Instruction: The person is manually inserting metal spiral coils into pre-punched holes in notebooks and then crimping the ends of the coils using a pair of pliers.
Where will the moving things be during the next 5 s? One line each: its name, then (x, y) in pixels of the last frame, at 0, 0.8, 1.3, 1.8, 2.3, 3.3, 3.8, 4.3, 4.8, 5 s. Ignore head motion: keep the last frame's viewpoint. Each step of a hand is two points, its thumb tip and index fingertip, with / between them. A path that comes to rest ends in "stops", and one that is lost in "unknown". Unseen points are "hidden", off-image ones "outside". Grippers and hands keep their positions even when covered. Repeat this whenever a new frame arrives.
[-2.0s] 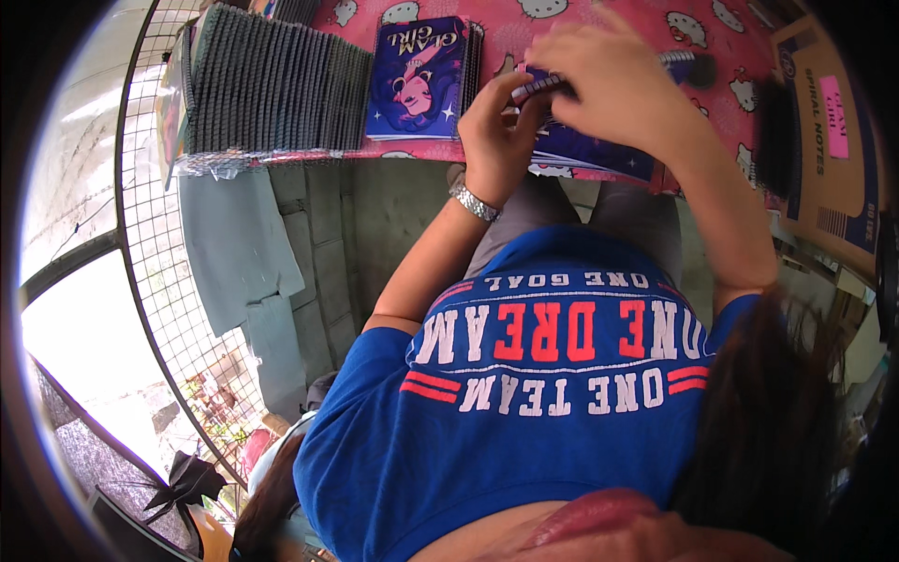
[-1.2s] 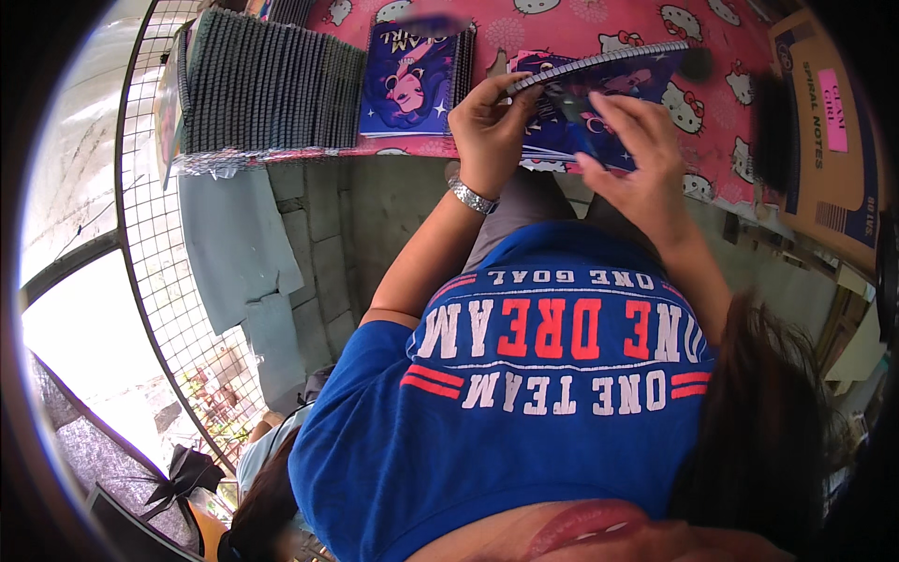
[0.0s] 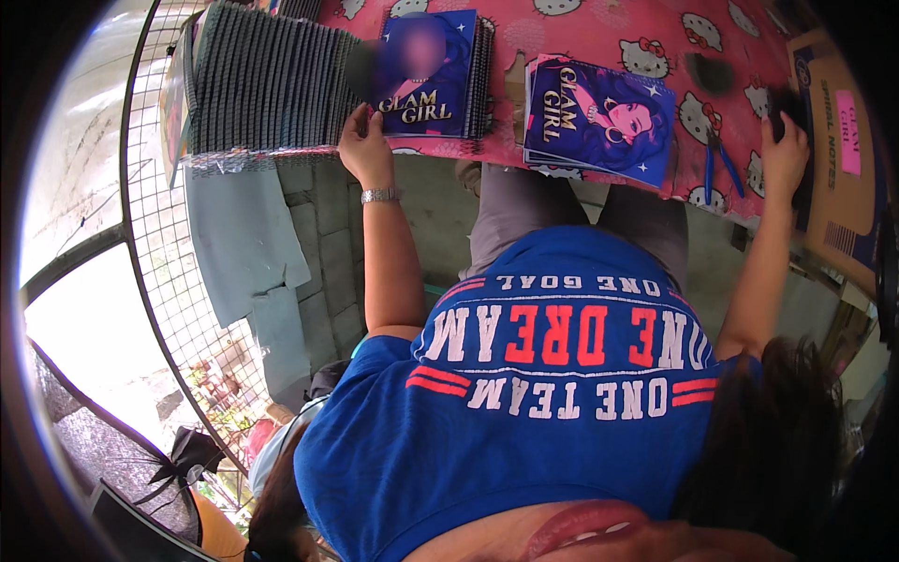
purple Glam Girl notebook: (600, 119) (606, 124) (613, 112) (572, 101) (581, 90) (584, 90) (588, 100) (598, 112) (601, 117) (605, 117)
dark green rubber pad: (708, 72) (708, 72) (708, 72) (708, 72) (708, 72) (691, 66) (703, 189) (677, 146) (675, 120) (647, 102)
black metal spiral coil: hidden (782, 109) (784, 130) (697, 157) (685, 167) (689, 180) (700, 208) (699, 212) (678, 191) (669, 179)
left hand: (376, 114)/(364, 105) (626, 95)/(636, 72) (620, 83)/(641, 61) (630, 129)/(650, 123) (639, 132)/(650, 123) (632, 142)/(632, 115) (623, 160)/(625, 127) (624, 163)/(625, 117) (606, 139)/(605, 85) (592, 120)/(590, 81)
right hand: (762, 116)/(780, 108) (774, 113)/(777, 104) (783, 127)/(782, 105) (689, 167)/(683, 120) (678, 153)/(668, 121) (684, 79)/(703, 65) (715, 221)/(676, 166) (683, 183)/(656, 137) (680, 157)/(645, 109) (648, 137)/(619, 89)

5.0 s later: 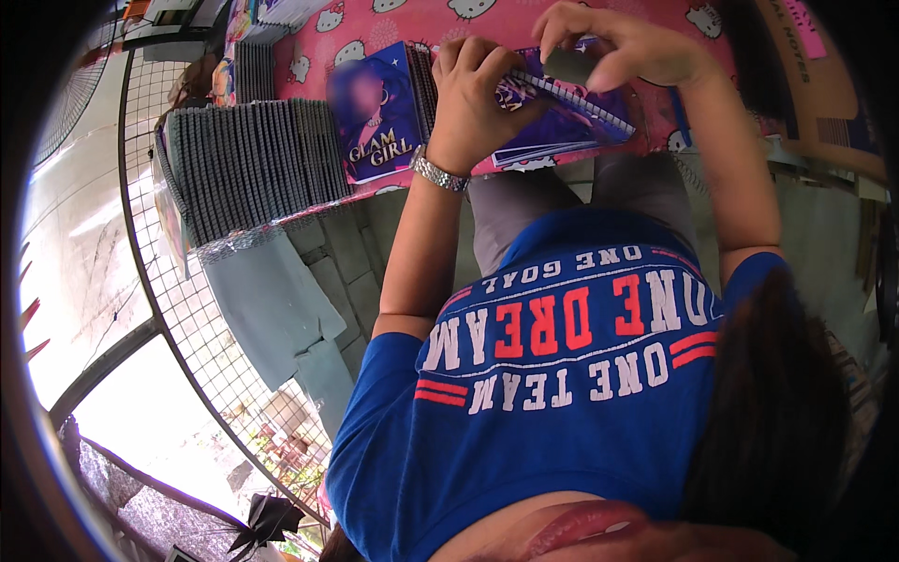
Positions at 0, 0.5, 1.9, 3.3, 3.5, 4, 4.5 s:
purple Glam Girl notebook: (541, 96) (578, 113) (582, 62) (546, 78) (532, 65) (549, 52) (534, 39)
blue-handled pliers: (685, 100) (685, 100) (685, 100) hidden hidden (681, 94) (559, 100)
dark green rubber pad: (573, 65) (605, 67) hidden hidden hidden hidden hidden
black metal spiral coil: (632, 132) (648, 130) (613, 35) (493, 66) (498, 44) (522, 21) (509, 23)
left hand: (540, 101)/(522, 64) (565, 105)/(544, 63) (513, 53)/(493, 38) (486, 70)/(458, 61) (483, 73)/(460, 65) (485, 59)/(469, 67) (483, 55)/(467, 63)
right hand: (590, 98)/(548, 62) (612, 108)/(560, 70) (603, 4)/outside (525, 80)/(528, 69) (519, 12)/outside (666, 92)/(674, 66) (543, 130)/(541, 81)

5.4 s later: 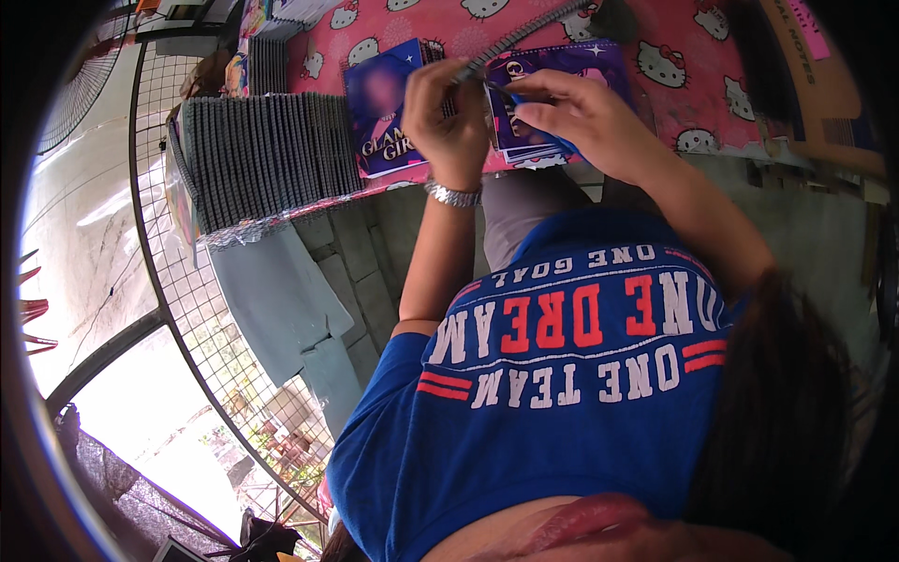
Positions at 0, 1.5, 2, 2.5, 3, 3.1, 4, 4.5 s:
purple Glam Girl notebook: (527, 34) (395, 107) stops
purple Glam Girl notebook: (559, 91) (563, 99) (520, 67) (523, 58) (516, 61) stops
blue-handled pliers: (531, 112) (727, 95) stops
black metal spiral coil: hidden hidden (640, 87) (676, 93) (664, 90) (662, 89) (653, 103) (659, 88)
left hand: (460, 75)/(457, 63) (566, 61)/(565, 44) (567, 68)/(580, 50) (583, 80)/(583, 61) (586, 80)/(580, 65) (586, 80)/(580, 66) (594, 81)/(587, 62) (603, 87)/(607, 67)
right hand: (523, 116)/(512, 104) (751, 23)/(754, 24) (632, 98)/(624, 49) (633, 80)/(611, 61) (618, 84)/(617, 67) (620, 84)/(620, 67) (624, 92)/(614, 71) (628, 91)/(619, 50)

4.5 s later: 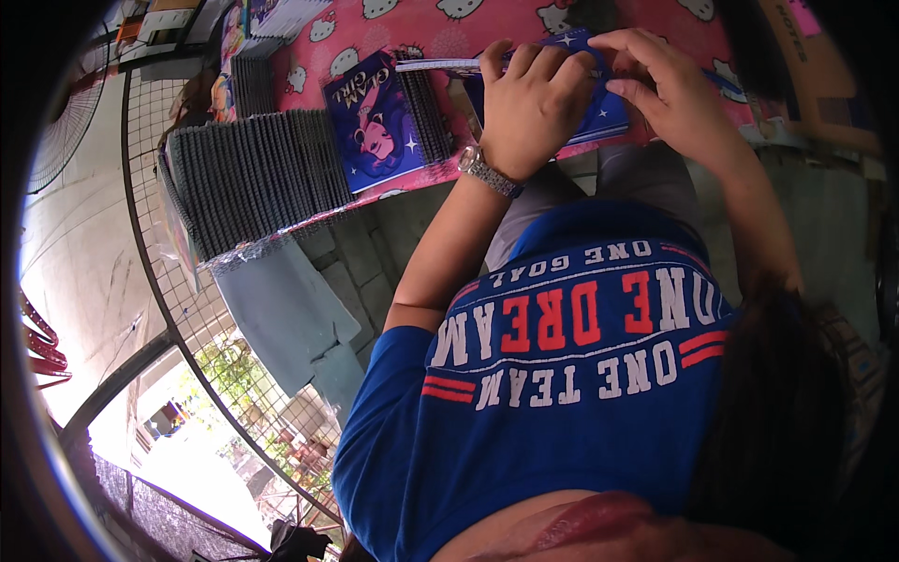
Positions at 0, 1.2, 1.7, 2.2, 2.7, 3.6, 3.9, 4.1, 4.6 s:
purple Glam Girl notebook: (492, 65) (518, 74) (505, 69) (504, 69) (505, 69) (500, 71) (503, 72) (500, 72) (518, 68)
dark green rubber pad: (594, 14) (626, 68) (633, 24) (633, 24) (633, 24) (633, 24) (623, 22) (618, 79) (610, 78)
black metal spiral coil: (639, 77) (651, 114) (641, 88) (647, 107) (650, 117) (649, 104) (645, 130) (651, 132) (675, 141)
left hand: (582, 80)/(584, 60) (577, 106)/(557, 79) (571, 89)/(540, 63) (568, 90)/(534, 64) (571, 88)/(531, 64) (573, 98)/(573, 70) (574, 107)/(565, 74) (560, 105)/(545, 76) (584, 116)/(560, 67)
right hand: (607, 83)/(593, 41) (658, 97)/(602, 74) (628, 85)/(629, 73) (631, 107)/(633, 104) (629, 101)/(625, 84) (617, 57)/(607, 40) (619, 41)/(622, 12) (632, 83)/(579, 52) (642, 103)/(586, 63)

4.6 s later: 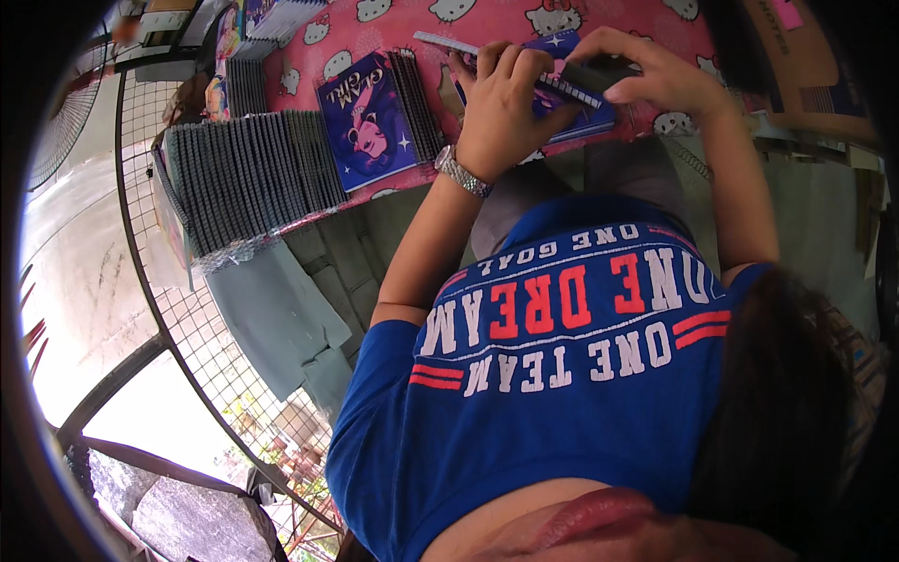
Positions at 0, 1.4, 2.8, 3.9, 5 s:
purple Glam Girl notebook: (508, 69) (545, 94) (551, 82) (511, 34) (361, 123)
blue-handled pliers: hidden hidden hidden (630, 82) (662, 90)
dark green rubber pad: (597, 76) (592, 77) (533, 28) (621, 6) (621, 6)
black metal spiral coil: (660, 136) (648, 136) (592, 87) (492, 20) hidden
left hand: (572, 114)/(549, 67) (541, 100)/(530, 70) (503, 80)/(482, 58) (459, 63)/(454, 57) (334, 178)/(323, 177)
right hand: (628, 100)/(574, 63) (613, 98)/(567, 72) (541, 49)/(501, 43) (613, 89)/(618, 58) (675, 37)/(682, 23)

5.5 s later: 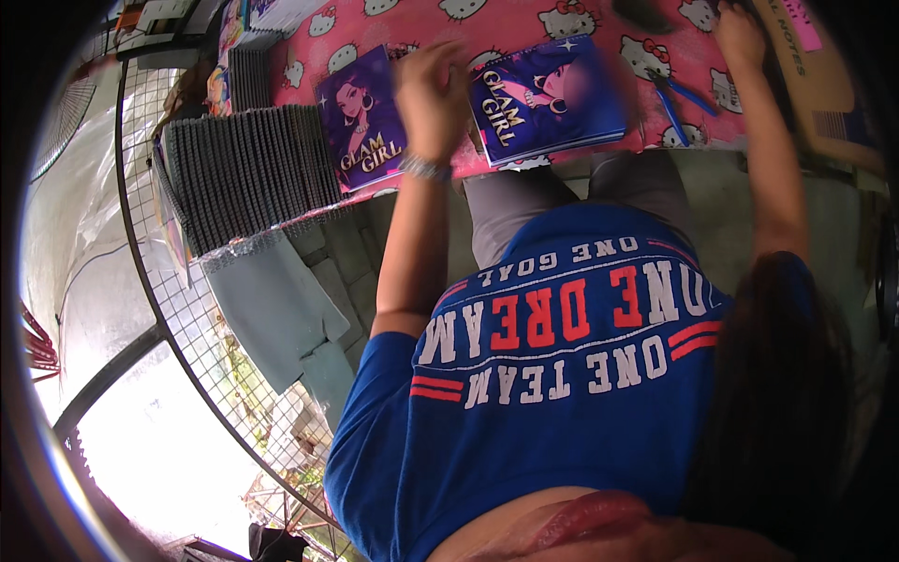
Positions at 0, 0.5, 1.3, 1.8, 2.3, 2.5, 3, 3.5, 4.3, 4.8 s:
purple Glam Girl notebook: (545, 98) (555, 91) (525, 58) (525, 53) (527, 61) (526, 61) (519, 67) (518, 72) (545, 82) (544, 81)
dark green rubber pad: (643, 14) (643, 14) (643, 14) (643, 14) (643, 14) (643, 14) (633, 14) (642, 88) (639, 86) (623, 64)
black metal spiral coil: hidden (706, 57) (667, 77) (665, 76) (660, 90) (659, 80) (661, 105) (655, 139) (669, 162) (650, 143)
left hand: (456, 66)/(451, 49) (522, 49)/(520, 32) (537, 65)/(552, 37) (586, 65)/(574, 43) (572, 64)/(598, 39) (575, 65)/(600, 41) (589, 81)/(593, 59) (576, 112)/(558, 84) (591, 120)/(568, 76) (551, 101)/(532, 61)
right hand: (718, 12)/(725, 7) (678, 41)/(664, 21) (642, 65)/(613, 41) (638, 65)/(615, 41) (634, 72)/(606, 28) (624, 82)/(612, 44) (620, 27)/(616, 14) (659, 82)/(602, 61) (652, 110)/(606, 78) (623, 81)/(572, 51)

